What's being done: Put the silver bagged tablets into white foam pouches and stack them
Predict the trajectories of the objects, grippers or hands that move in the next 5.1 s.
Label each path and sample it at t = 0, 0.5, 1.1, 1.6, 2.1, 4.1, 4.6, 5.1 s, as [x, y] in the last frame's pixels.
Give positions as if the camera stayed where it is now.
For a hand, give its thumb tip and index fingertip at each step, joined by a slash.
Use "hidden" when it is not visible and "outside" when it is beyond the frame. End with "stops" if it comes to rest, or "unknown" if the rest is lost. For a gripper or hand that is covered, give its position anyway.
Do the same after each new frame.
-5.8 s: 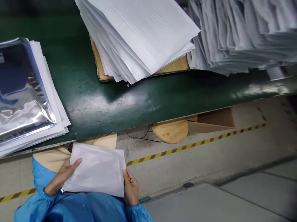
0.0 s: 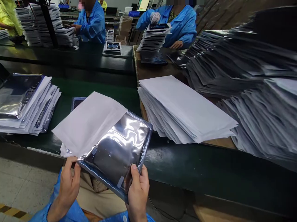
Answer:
tablet in silver bag: [118, 151] [125, 159] [119, 221] outside outside hidden hidden hidden
white foam pouch: [89, 123] [96, 134] [141, 196] [141, 203] [140, 205] outside [224, 203] hidden
left hand: [77, 162]/[80, 164] [78, 175]/[80, 178] [106, 183]/[102, 175] [109, 183]/[106, 184] [106, 180]/[99, 194] outside/[131, 214] unknown
right hand: [133, 165]/[132, 160] [134, 178]/[138, 171] outside/[174, 213] outside/[156, 219] outside outside unknown

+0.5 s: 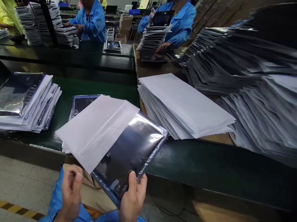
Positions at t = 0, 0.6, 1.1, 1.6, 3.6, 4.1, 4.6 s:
tablet in silver bag: [125, 154] [119, 213] outside outside hidden hidden hidden
white foam pouch: [97, 129] [140, 188] [140, 196] [139, 198] [158, 221] [217, 191] hidden
left hand: [79, 169]/[81, 172] [107, 177]/[102, 170] [110, 178]/[106, 180] [106, 175]/[100, 189] outside/[131, 208] unknown
right hand: [133, 173]/[137, 166] outside/[172, 206] [163, 221]/[156, 213] outside outside unknown

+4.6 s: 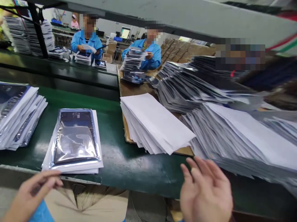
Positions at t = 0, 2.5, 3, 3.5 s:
tablet in silver bag: [76, 137] hidden hidden [88, 171]
white foam pouch: hidden [94, 135] [66, 129] [66, 128]

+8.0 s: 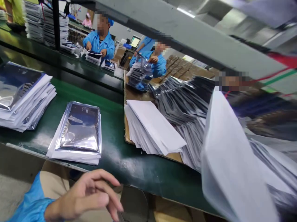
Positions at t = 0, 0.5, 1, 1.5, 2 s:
stack of white foam pouches: [152, 128] [152, 128] [157, 124] [153, 125] [153, 125]

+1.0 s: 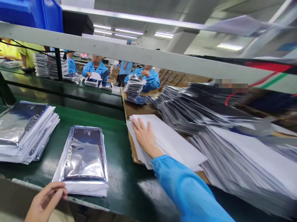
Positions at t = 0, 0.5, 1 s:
tablet in silver bag: [85, 154] [85, 154] [84, 160]
left hand: [61, 188]/[62, 185] [61, 163]/[61, 163] [62, 164]/[63, 167]
right hand: [137, 130]/[130, 124] [120, 134]/[119, 129] [98, 165]/[105, 164]

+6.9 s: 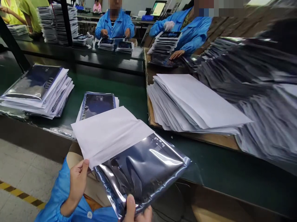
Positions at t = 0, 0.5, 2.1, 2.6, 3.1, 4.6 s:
tablet in silver bag: [123, 167] [114, 170] [119, 200] [122, 200] [124, 202] hidden
white foam pouch: [110, 134] [100, 135] [135, 182] [137, 180] [134, 180] [128, 189]
left hand: [89, 160]/[94, 163] [84, 155]/[87, 152] [122, 158]/[117, 156] [121, 155]/[116, 160] [116, 158]/[110, 166] [117, 169]/[112, 169]

